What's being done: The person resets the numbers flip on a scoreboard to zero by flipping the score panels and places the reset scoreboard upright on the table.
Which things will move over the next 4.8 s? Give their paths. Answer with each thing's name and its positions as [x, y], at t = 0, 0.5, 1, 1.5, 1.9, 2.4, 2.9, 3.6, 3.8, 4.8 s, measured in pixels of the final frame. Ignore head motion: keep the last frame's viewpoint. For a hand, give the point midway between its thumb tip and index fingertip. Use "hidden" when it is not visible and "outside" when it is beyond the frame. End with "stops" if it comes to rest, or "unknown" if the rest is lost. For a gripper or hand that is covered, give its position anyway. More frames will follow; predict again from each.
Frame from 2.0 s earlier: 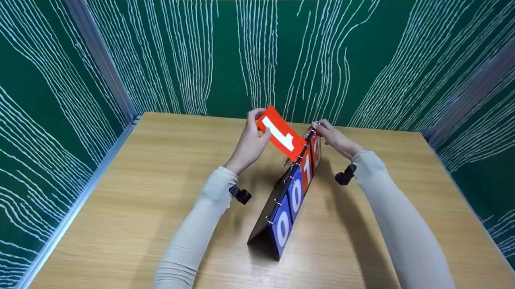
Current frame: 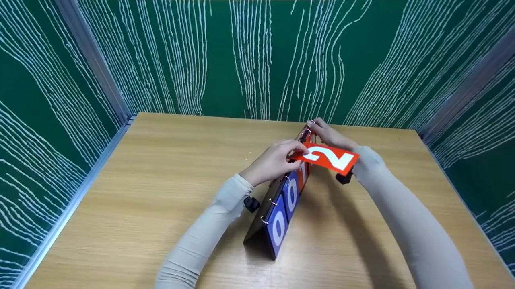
red score card numbered 1 and 2: [329, 158] [328, 164] [327, 167] [308, 170] [308, 174] [303, 169] stops
left hand: [316, 155] [315, 158] [313, 164] [315, 166] [317, 163] [314, 154] [312, 153] [294, 150] [292, 156] [291, 161]

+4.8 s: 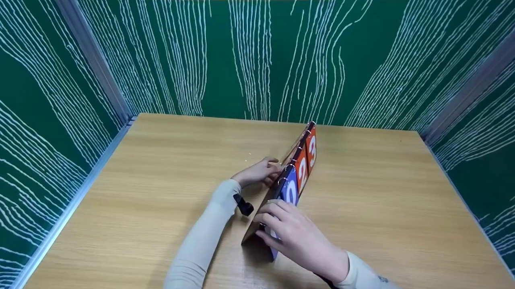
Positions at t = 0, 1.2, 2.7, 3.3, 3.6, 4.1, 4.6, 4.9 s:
red score card numbered 2 and 3: hidden [284, 163] [273, 149] [275, 141] [276, 138] [279, 133] [287, 130] [294, 129]
left hand: [291, 163] [286, 169] [256, 134] [256, 122] [258, 119] [278, 125] [299, 140] [305, 146]

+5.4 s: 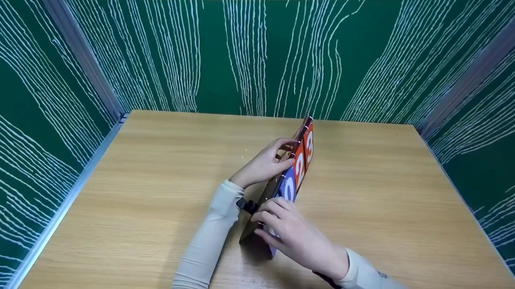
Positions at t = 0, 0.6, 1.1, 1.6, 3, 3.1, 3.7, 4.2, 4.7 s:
red score card numbered 2 and 3: [301, 130] [326, 159] [301, 169] stops
left hand: [306, 149] [310, 154] [310, 156] [307, 154] [294, 159] [293, 160] [291, 160] [288, 168] [286, 168]

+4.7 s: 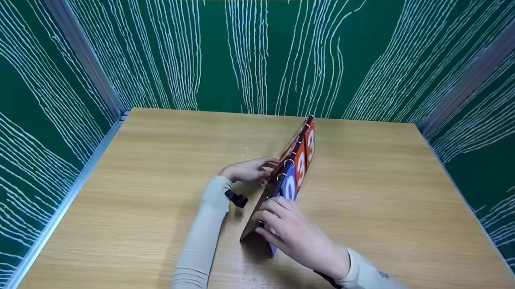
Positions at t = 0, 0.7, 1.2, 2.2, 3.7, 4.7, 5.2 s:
red score card numbered 3 and 4: [283, 160] [281, 159] [277, 152] [274, 139] [282, 124] [320, 131] [301, 168]
left hand: [287, 167] [281, 162] [272, 149] [260, 127] [287, 124] [306, 142] [311, 156]

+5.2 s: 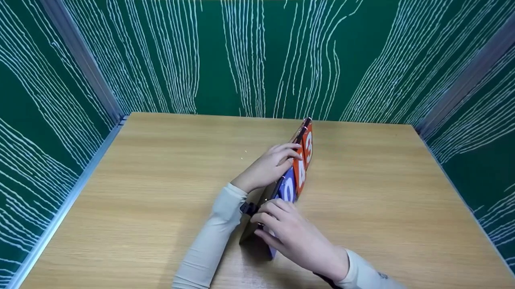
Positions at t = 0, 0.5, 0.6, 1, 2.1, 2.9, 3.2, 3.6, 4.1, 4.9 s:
left hand: [309, 157] [309, 157] [309, 158] [307, 151] [297, 152] [289, 165] [289, 165] [288, 165] [285, 172] [284, 172]

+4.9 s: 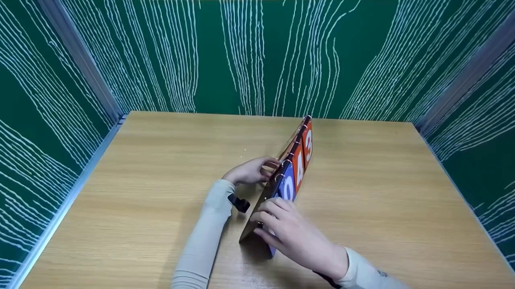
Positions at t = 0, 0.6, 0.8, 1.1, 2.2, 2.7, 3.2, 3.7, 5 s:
left hand: [284, 170] [281, 170] [283, 171] [284, 172] [285, 172] [284, 170] [282, 169] [282, 168] [276, 161]

